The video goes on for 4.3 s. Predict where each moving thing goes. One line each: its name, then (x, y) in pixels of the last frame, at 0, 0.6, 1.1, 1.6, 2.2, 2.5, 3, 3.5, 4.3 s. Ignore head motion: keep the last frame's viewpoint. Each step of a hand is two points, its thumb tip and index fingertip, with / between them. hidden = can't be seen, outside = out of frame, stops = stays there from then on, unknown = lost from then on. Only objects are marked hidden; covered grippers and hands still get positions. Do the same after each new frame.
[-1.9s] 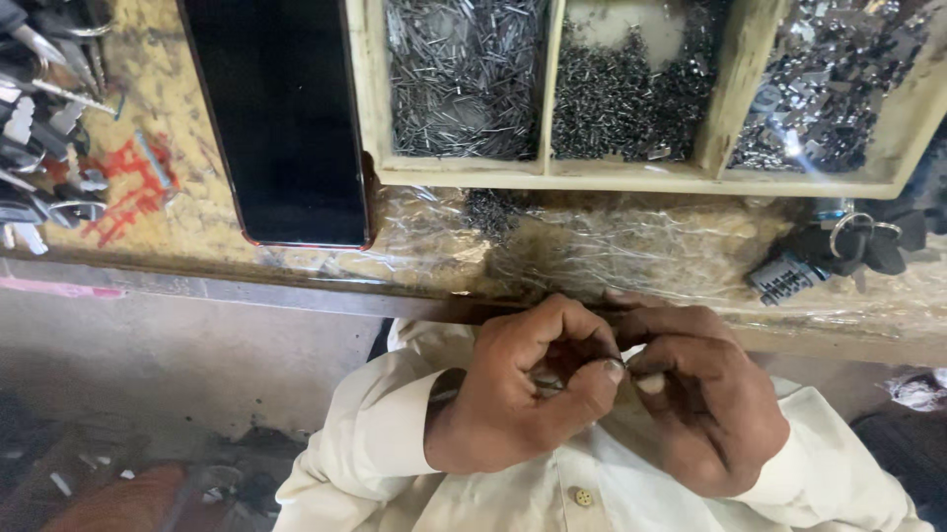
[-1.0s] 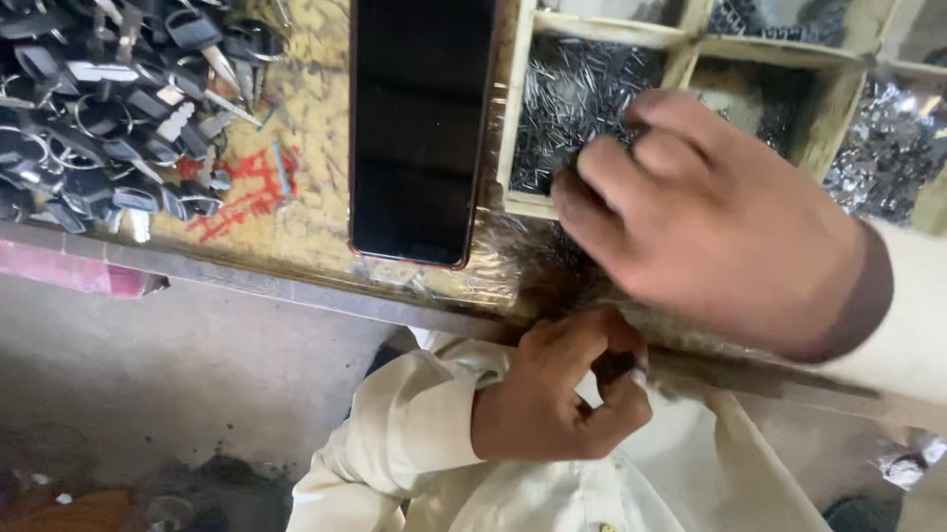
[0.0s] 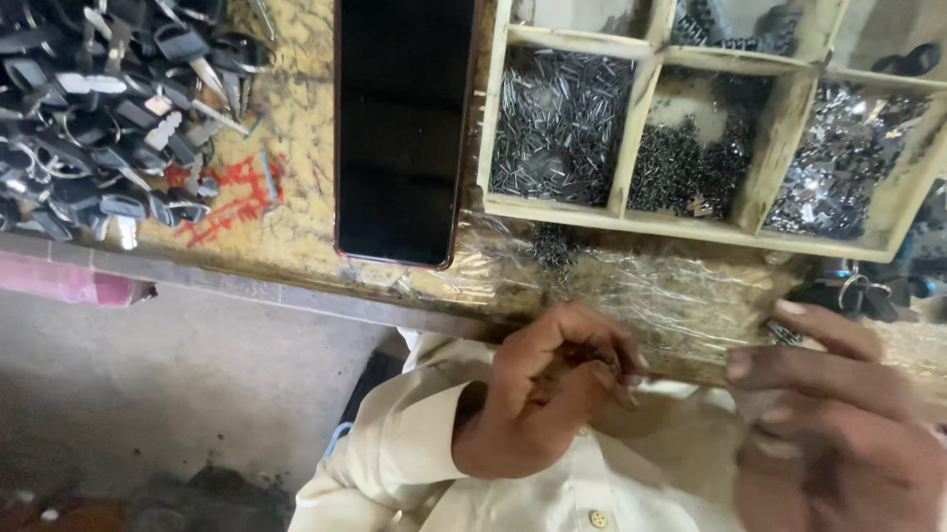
grey lock cylinder: hidden hidden hidden hidden (776, 133) (634, 387) (640, 412) (641, 434) hidden
small metal lock insert: (638, 378) (652, 388) (649, 397) (632, 373) (638, 377) (629, 401) (632, 405) hidden hidden
left hand: (598, 371)/(602, 361) (637, 394)/(634, 389) (630, 398)/(630, 396) (622, 380)/(624, 374) (623, 386)/(630, 369) (619, 404)/(619, 396) (625, 416)/(621, 406) (621, 435)/(606, 419) (639, 411)/(650, 402)
right hand: (687, 383)/(701, 379) (660, 399)/(667, 402) (646, 428)/(670, 400) (685, 344)/(706, 293) (760, 124)/(747, 116) (658, 405)/(656, 355) (662, 417)/(665, 385) (667, 440)/(660, 399) unknown

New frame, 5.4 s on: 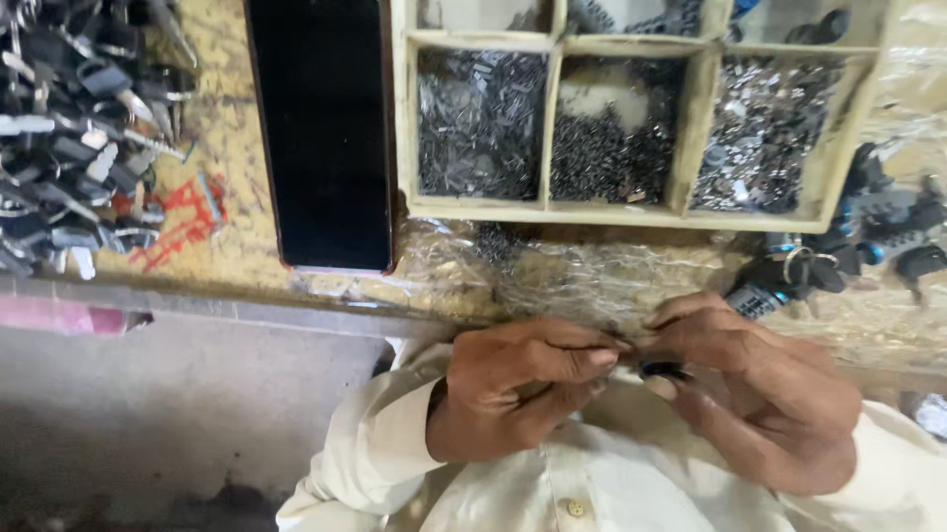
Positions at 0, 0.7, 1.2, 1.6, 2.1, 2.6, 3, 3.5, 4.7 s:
grey lock cylinder: hidden hidden hidden (602, 411) (590, 380) (608, 395) (620, 405) hidden (731, 296)
blue lock cap: (660, 368) (588, 384) (607, 404) (621, 418) (608, 379) (613, 394) (645, 414) hidden hidden
black-headed keys on a ring: hidden hidden hidden hidden (684, 339) (696, 395) (677, 402) hidden (796, 271)
left hand: (596, 379)/(593, 368) (570, 388)/(577, 352) (669, 474)/(679, 448) (592, 432)/(596, 400) (604, 394)/(605, 362) (612, 411)/(608, 373) (628, 431)/(631, 358) (603, 406)/(584, 315) (611, 462)/(612, 404)
right hand: (682, 369)/(682, 338) (608, 389)/(625, 367) (660, 452)/(674, 412) (863, 276)/(900, 253) (714, 392)/(699, 347) (665, 414)/(638, 397) (655, 419)/(640, 392) (782, 216)/(782, 194) (661, 416)/(672, 414)

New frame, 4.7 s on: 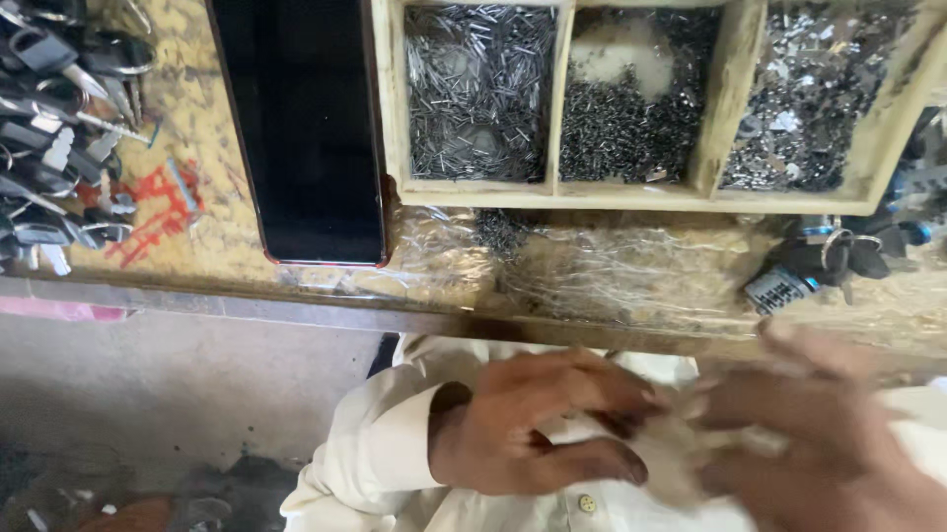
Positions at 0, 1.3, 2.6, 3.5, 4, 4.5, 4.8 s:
small metal lock insert: hidden (589, 376) (589, 371) (591, 350) (630, 366) (637, 376) (630, 372)
left hand: (624, 453)/(626, 395) (582, 393)/(581, 374) (583, 372)/(579, 355) (575, 353)/(586, 342) (616, 374)/(616, 369) (622, 387)/(619, 380) (615, 379)/(614, 374)
right hand: (678, 405)/(690, 404) (689, 406)/(690, 394) (683, 270)/(682, 227) (696, 332)/(722, 341) (637, 374)/(660, 367) (653, 387)/(673, 373) (634, 380)/(653, 360)

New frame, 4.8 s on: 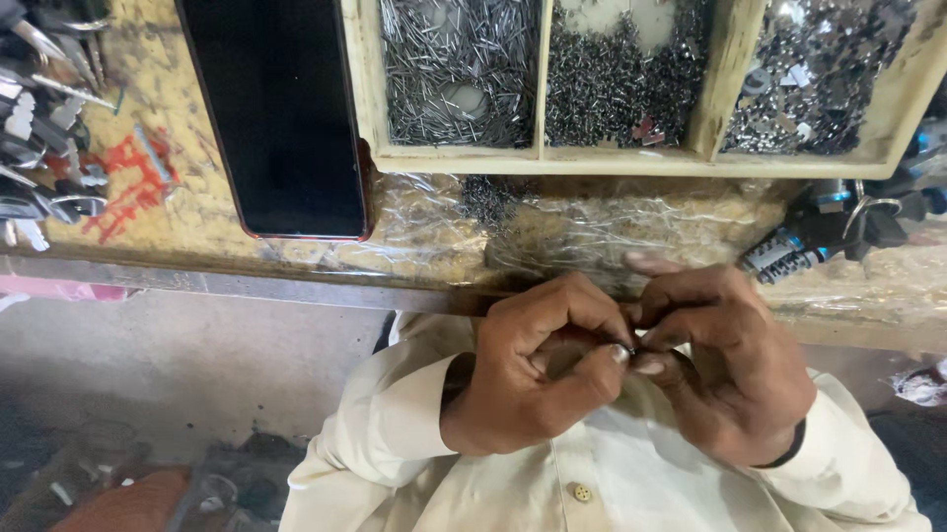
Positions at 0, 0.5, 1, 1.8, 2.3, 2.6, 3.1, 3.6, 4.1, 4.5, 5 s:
grey lock cylinder: hidden hidden hidden (633, 350) (647, 368) (639, 394) hidden hidden hidden (583, 313) (579, 338)
blue lock cap: hidden hidden hidden hidden hidden hidden hidden outside (841, 94) (636, 306) (607, 335)
small metal lock insert: (629, 350) (615, 322) (620, 316) (599, 385) (614, 366) hidden hidden hidden hidden hidden hidden
left hand: (612, 357)/(612, 352) (602, 328)/(611, 310) (604, 322)/(612, 305) (583, 388)/(588, 374) (604, 381)/(600, 373) (592, 410)/(581, 396) (696, 437)/(697, 349) (625, 386)/(623, 381) (603, 357)/(607, 352) (579, 335)/(568, 329) (567, 340)/(569, 308)
right hand: (634, 359)/(654, 338) outside outside (631, 371)/(656, 326) (658, 371)/(677, 352) (660, 391)/(643, 344) (672, 350)/(690, 334) outside (793, 119)/(786, 65) (664, 330)/(684, 274) (619, 354)/(634, 320)

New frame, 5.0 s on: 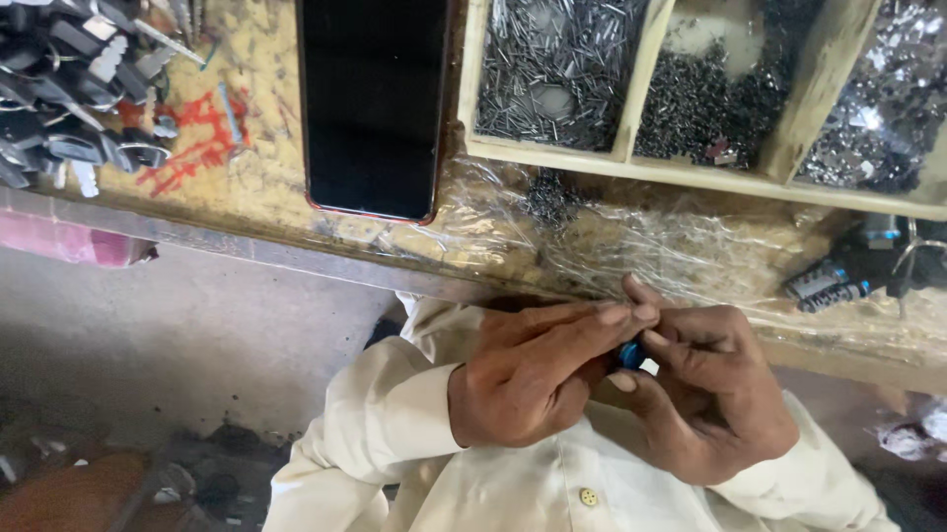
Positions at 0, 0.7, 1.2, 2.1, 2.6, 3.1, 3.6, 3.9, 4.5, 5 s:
grey lock cylinder: (607, 354) (599, 387) (613, 393) (628, 366) hidden hidden hidden hidden hidden hidden
blue lock cap: (632, 355) (616, 397) (632, 404) (646, 374) (631, 370) hidden hidden hidden hidden hidden
black-headed keys on a ring: hidden hidden outside (849, 399) (685, 378) hidden hidden hidden hidden hidden
left hand: (593, 355)/(608, 321) (634, 419)/(643, 385) (629, 425)/(637, 387) (634, 388)/(651, 351) (623, 380)/(650, 335) (641, 412)/(641, 299) (647, 389)/(649, 322) (643, 389)/(642, 323) (648, 440)/(651, 427) (636, 427)/(647, 416)
right hand: (636, 376)/(656, 344) (860, 347)/(922, 280) (940, 342)/outside (857, 396)/(917, 385) (696, 388)/(733, 383) (838, 345)/(870, 299) (876, 177)/(874, 166) (902, 182)/(882, 172) (645, 432)/(643, 402) (670, 438)/(683, 418)

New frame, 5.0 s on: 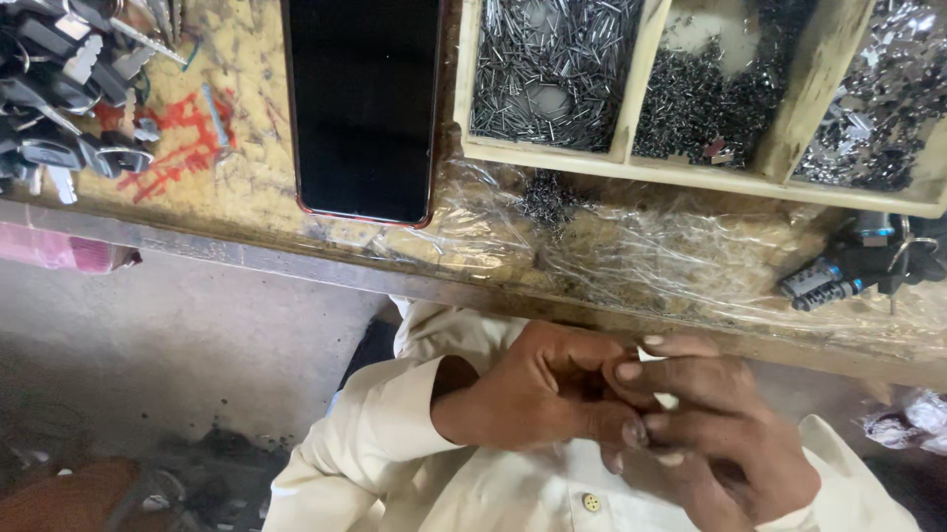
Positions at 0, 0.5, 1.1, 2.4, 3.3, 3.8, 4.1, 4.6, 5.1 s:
small metal lock insert: hidden (533, 396) (550, 370) (643, 371) (629, 339) (613, 313) (604, 329) (630, 345) (638, 372)
left hand: (633, 425)/(644, 414) (552, 400)/(554, 387) (555, 372)/(560, 355) (631, 384)/(626, 361) (611, 339)/(617, 327) (605, 319)/(610, 305) (593, 330)/(599, 316) (618, 354)/(617, 350) (624, 376)/(629, 367)
right hand: (666, 435)/(679, 415) (614, 286)/(627, 282) (718, 328)/(709, 319) (665, 380)/(676, 361) (629, 168)/(623, 130) (649, 114)/(650, 90) (696, 205)/(746, 187) (669, 340)/(686, 345) (660, 373)/(673, 375)

